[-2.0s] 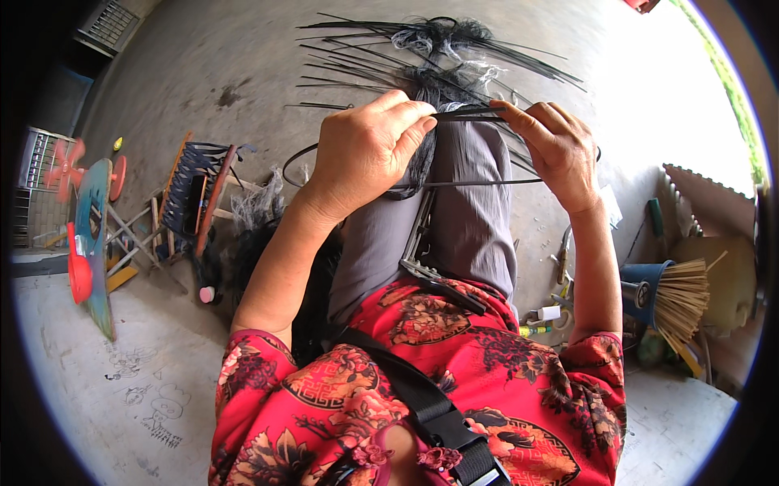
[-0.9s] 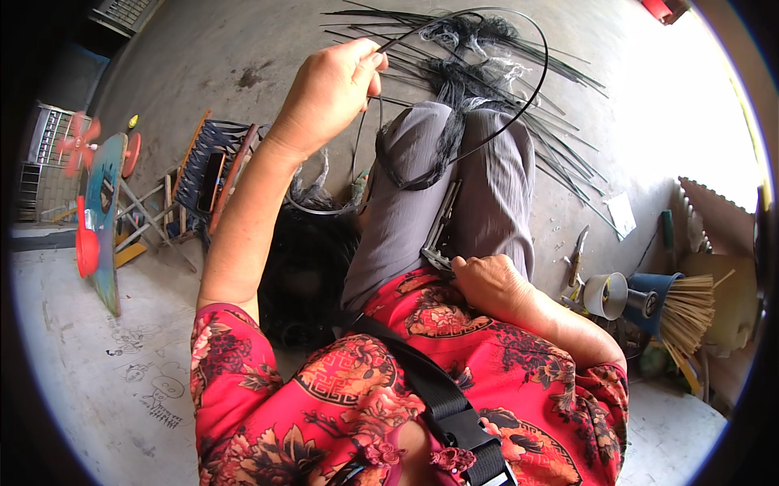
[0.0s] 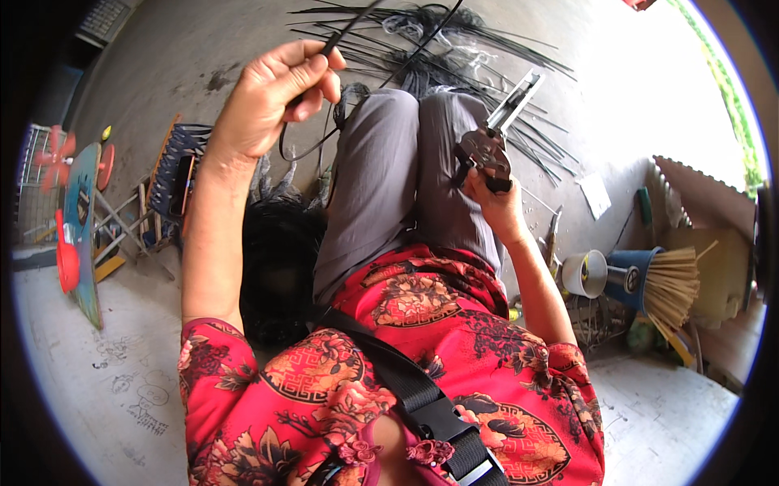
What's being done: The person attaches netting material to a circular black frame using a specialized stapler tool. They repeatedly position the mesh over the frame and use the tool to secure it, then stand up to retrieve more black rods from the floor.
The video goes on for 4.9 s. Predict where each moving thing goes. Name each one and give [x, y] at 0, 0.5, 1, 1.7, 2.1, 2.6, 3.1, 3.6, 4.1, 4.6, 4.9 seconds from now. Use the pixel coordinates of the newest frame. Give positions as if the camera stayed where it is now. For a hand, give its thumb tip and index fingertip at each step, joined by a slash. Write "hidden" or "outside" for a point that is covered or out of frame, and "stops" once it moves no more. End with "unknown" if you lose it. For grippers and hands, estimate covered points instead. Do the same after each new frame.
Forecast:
metal stapler pliers: [486, 151] [494, 172] [446, 107] [420, 85] [434, 80] [456, 92] [493, 136] [488, 158] [482, 186] [490, 198] [481, 217]
black flexible rod with netting: [355, 107] [457, 100] [341, 73] [294, 47] [317, 43] [319, 55] [346, 70] [472, 114] [468, 129] [477, 141] [465, 136]
left hand: [309, 59]/[329, 63] [418, 118]/[426, 122] [399, 93]/[403, 77] [379, 86]/[378, 72] [386, 83]/[392, 83] [377, 113]/[388, 116] [423, 132]/[428, 120] [426, 133]/[425, 131] [430, 150]/[429, 147] [444, 158]/[447, 154] [435, 157]/[435, 147]
right hand: [459, 173]/[459, 185] [463, 206]/[453, 206] [440, 158]/[437, 142] [417, 123]/[427, 110] [426, 108]/[445, 118] [430, 117]/[446, 129] [467, 167]/[468, 171] [472, 194]/[469, 180] [464, 207]/[463, 181] [463, 217]/[463, 193] [460, 224]/[461, 192]

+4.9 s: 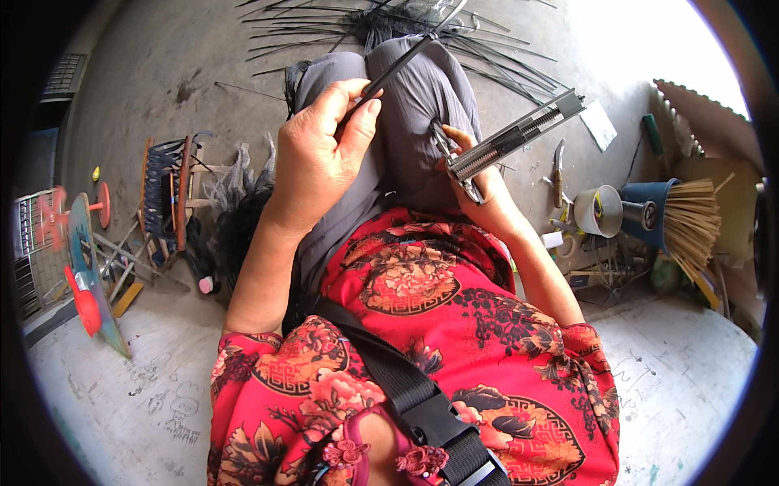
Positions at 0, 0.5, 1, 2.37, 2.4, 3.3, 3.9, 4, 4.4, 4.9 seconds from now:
metal stapler pliers: [460, 165] [346, 38] [289, 37] [284, 250] stops
black flexible rod with netting: [399, 63] outside outside [209, 25] [209, 19] [143, 136] hidden hidden hidden hidden
black flexible rod with netting: hidden hidden hidden hidden hidden outside [244, 125] [265, 121] [304, 99] [336, 110]
left hand: [362, 102]/[360, 89] [284, 64]/[280, 51] [283, 58]/[273, 39] [145, 25]/[155, 10] [129, 26]/[138, 10] [32, 166]/[44, 150] [126, 114]/[150, 91] [132, 130]/[154, 110] [138, 146]/[153, 136] [204, 38]/[209, 2]
right hand: [440, 178]/[431, 139] [393, 117]/[400, 92] [361, 103]/[372, 79] [387, 123]/[384, 85] [405, 67]/[405, 40] outside [476, 148]/[476, 138] [493, 128]/[500, 117] [609, 59]/[597, 45] [450, 3]/outside

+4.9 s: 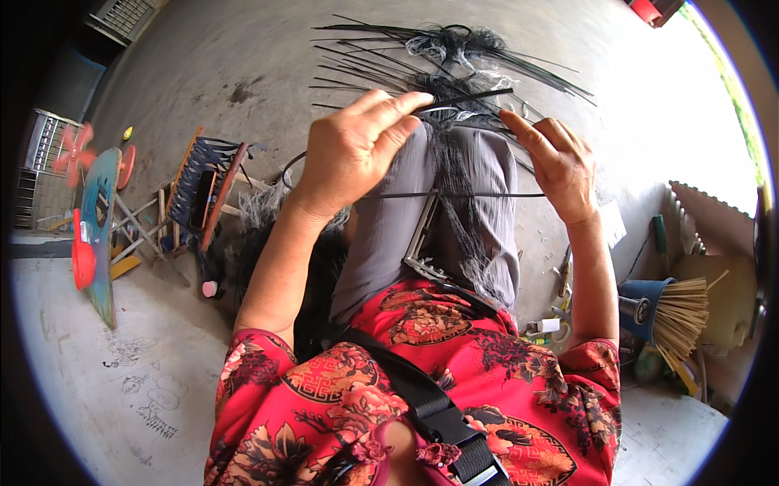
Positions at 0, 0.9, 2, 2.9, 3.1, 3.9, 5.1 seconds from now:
metal stapler pliers: [424, 267] [424, 267] [425, 239] [485, 138] [467, 114] [448, 108] [516, 140]
black flexible rod with netting: [453, 194] [456, 187] [355, 111] [425, 51] [394, 23] [369, 26] [449, 58]
left hand: [396, 117]/[403, 92] [406, 105]/[425, 91] [325, 101]/[341, 105] [406, 108]/[418, 110] [415, 102]/[424, 97] [411, 101]/[418, 95] [428, 119]/[433, 113]
right hand: [521, 141]/[494, 109] [499, 110]/[498, 89] [450, 281]/[460, 260] [468, 175]/[465, 165] [465, 161]/[468, 143] [441, 143]/[450, 142] [489, 182]/[485, 171]

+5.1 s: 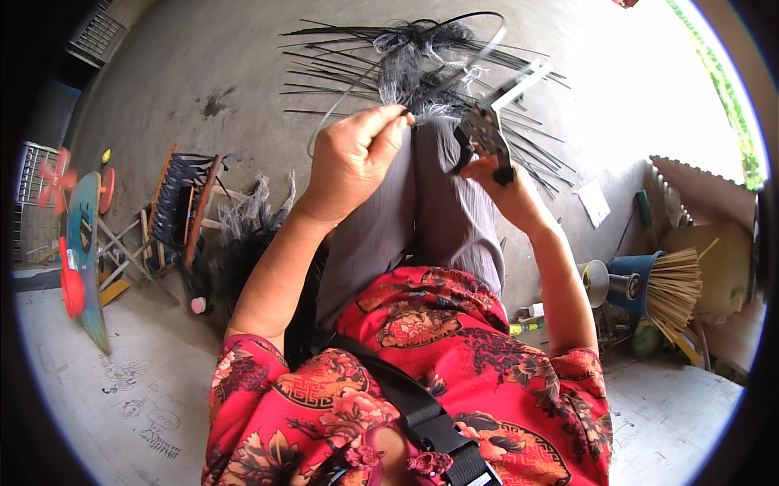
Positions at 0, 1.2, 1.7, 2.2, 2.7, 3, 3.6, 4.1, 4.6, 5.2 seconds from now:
metal stapler pliers: [484, 129] [438, 113] [422, 107] [409, 128] [390, 291] [379, 284] [350, 267] [337, 259] [339, 233] [414, 116]
black flexible rod with netting: [402, 49] [336, 11] [321, 39] [306, 60] [324, 91] [330, 109] [303, 100] [301, 90] [357, 96] [342, 98]
left hand: [384, 117]/[389, 110] [395, 109]/[396, 92] [370, 98]/[370, 86] [351, 121]/[348, 111] [219, 106]/[228, 92] [312, 139]/[318, 150] [299, 132]/[308, 135] [285, 111]/[311, 113] [352, 106]/[370, 124] [331, 116]/[337, 127]
right hand: [460, 175]/[456, 163] [438, 159]/[440, 150] [399, 136]/[412, 148] [412, 180]/[437, 196] [418, 302]/[415, 291] [404, 294]/[396, 279] [365, 287]/[362, 271] [356, 278]/[352, 261] [355, 255]/[351, 236] [394, 170]/[403, 152]

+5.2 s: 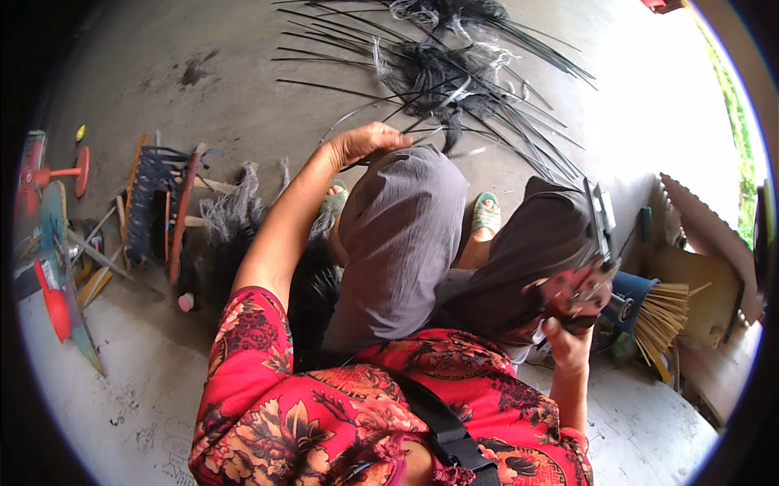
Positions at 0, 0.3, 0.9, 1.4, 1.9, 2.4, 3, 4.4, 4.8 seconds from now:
metal stapler pliers: [582, 287] [587, 204] [470, 198] [492, 212] [630, 139] [579, 174] [542, 198] stops
black flexible rod with netting: [408, 118] [345, 155] [194, 376] [255, 302] hidden hidden hidden hidden hidden
left hand: [393, 146]/[395, 158] [328, 179]/[331, 185] [194, 395]/[183, 392] [287, 354]/[280, 348] [241, 308]/[232, 290] [445, 214]/[450, 184] [465, 185]/[456, 154] [494, 211]/[489, 180] [494, 212]/[491, 173]
right hand: [531, 325]/[537, 293] [557, 283]/[541, 252] [451, 272]/[426, 245] [477, 285]/[455, 260] [611, 162]/[598, 144] [543, 185]/[540, 176] [501, 110]/[501, 107] [503, 145]/[507, 139] [515, 136]/[516, 134]

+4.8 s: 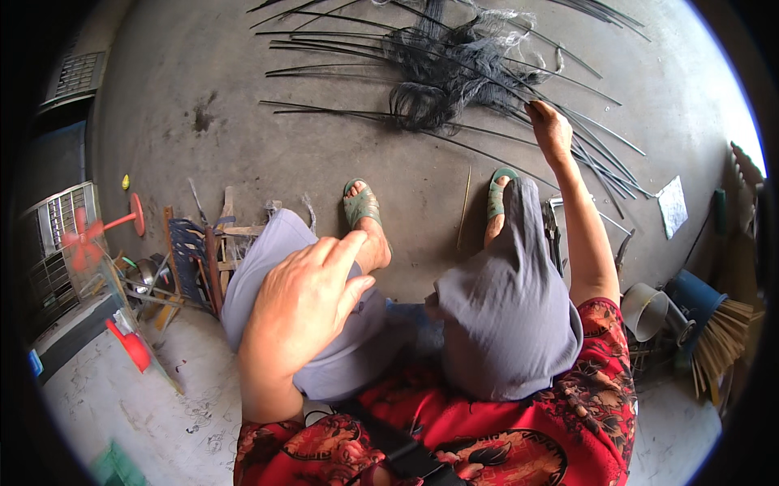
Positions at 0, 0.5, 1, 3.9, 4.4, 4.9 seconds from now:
metal stapler pliers: [554, 219] hidden hidden [603, 342] [575, 353] [477, 347]
black flexible rod with netting: [450, 70] [339, 433] [407, 422] [394, 485] outside outside
left hand: [355, 288]/[350, 234] [142, 383]/[134, 340] [233, 396]/[241, 388] outside [268, 471]/[270, 461] outside
right hand: [516, 109]/[519, 106] [519, 424]/[519, 412] [629, 377]/[614, 352] [555, 396]/[556, 371] [503, 393]/[502, 384] [445, 434]/[447, 422]

